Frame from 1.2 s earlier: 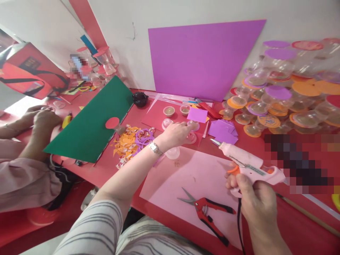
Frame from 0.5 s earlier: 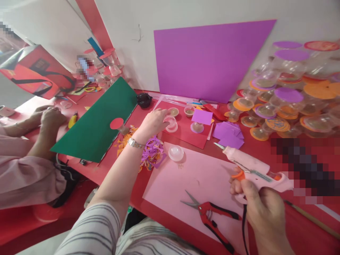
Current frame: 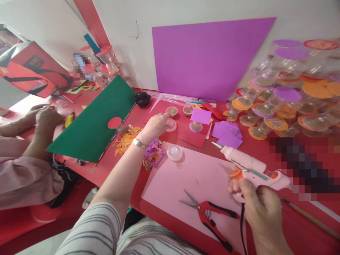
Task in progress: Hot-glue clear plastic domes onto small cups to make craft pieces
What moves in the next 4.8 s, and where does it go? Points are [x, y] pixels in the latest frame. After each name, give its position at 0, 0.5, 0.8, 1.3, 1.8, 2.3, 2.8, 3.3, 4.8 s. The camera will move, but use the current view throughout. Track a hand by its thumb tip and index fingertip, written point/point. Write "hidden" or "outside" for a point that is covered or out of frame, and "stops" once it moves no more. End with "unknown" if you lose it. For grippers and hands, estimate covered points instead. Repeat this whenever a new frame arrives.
pink hot glue gun: [251, 169] [253, 170] [253, 170] [280, 173] [275, 173] [260, 166] [259, 185] [256, 200] [251, 197]
clear plastic dome: [170, 125] [174, 152] [173, 149] [191, 161] [205, 171] [205, 173] stops
left hand: [167, 125]/[170, 117] [176, 157]/[174, 141] [173, 151]/[175, 143] [194, 169]/[197, 154] [203, 181]/[206, 168] stops
right hand: [239, 177]/[235, 192] [239, 179]/[236, 194] [240, 179]/[236, 193] [258, 179]/[253, 188] [253, 178]/[249, 182] [243, 171]/[243, 176] [243, 193]/[248, 206] [245, 209]/[255, 215] [238, 204]/[257, 220]

